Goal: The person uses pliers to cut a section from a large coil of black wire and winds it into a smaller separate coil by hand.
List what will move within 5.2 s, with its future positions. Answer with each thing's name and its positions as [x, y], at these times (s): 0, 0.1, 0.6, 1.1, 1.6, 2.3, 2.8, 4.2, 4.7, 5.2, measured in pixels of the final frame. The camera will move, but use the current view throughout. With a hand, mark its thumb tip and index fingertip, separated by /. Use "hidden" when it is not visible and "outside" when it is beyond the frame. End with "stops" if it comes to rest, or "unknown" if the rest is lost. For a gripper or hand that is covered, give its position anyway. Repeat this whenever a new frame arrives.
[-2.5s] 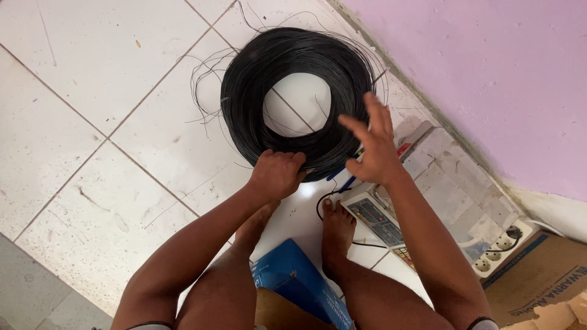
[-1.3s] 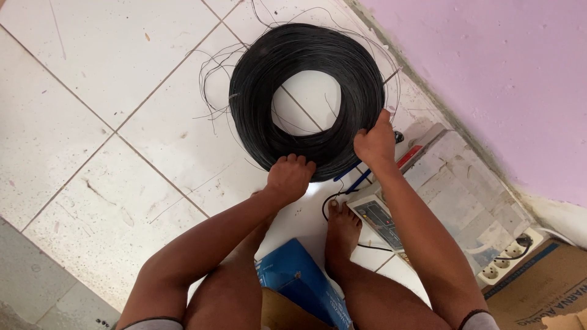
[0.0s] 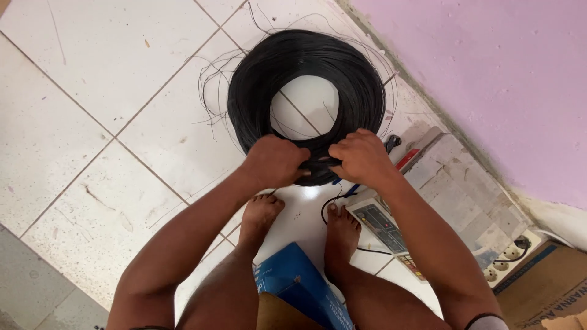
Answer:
small coil of black wire: hidden [307, 101] [308, 74] [301, 109] [305, 119] [303, 125] [303, 126] [321, 112] [315, 118] [310, 127]
left hand: [309, 172]/[304, 157] [299, 162]/[295, 151] [333, 133]/[297, 103] [285, 187]/[275, 157] [268, 192]/[273, 177] [271, 188]/[267, 188] [269, 192]/[270, 191] [302, 140]/[294, 137] [269, 147]/[259, 122] [239, 121]/[254, 127]
right hand: [330, 167]/[334, 153] [328, 157]/[342, 150] [337, 92]/[371, 109] [318, 147]/[338, 158] [310, 178]/[325, 179] [314, 193]/[314, 183] [315, 194]/[314, 184] [350, 146]/[366, 159] [326, 165]/[343, 174] [316, 189]/[326, 192]

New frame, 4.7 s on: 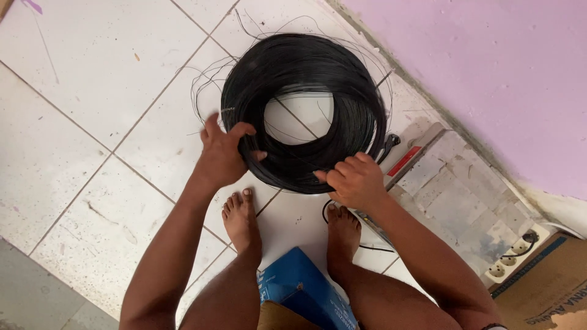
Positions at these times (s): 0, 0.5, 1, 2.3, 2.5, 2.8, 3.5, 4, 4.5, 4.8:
small coil of black wire: [307, 126] [304, 134] [290, 113] [327, 82] [325, 91] [317, 125] [329, 136] [335, 138] [413, 170] [461, 206]
left hand: [263, 158]/[251, 133] [232, 132]/[247, 137] [209, 128]/[218, 140] [238, 103]/[256, 113] [243, 117]/[259, 123] [243, 125]/[251, 140] [257, 107]/[266, 135] [256, 125]/[262, 117] [353, 142]/[346, 147] [417, 179]/[389, 159]
right hand: [320, 174]/[338, 182] [315, 194]/[325, 196] [310, 181]/[313, 187] [396, 108]/[438, 91] [400, 101]/[401, 92] [385, 133]/[382, 125] [386, 150]/[386, 146] [408, 142]/[408, 133] [478, 198]/[480, 190] [524, 237]/[528, 231]

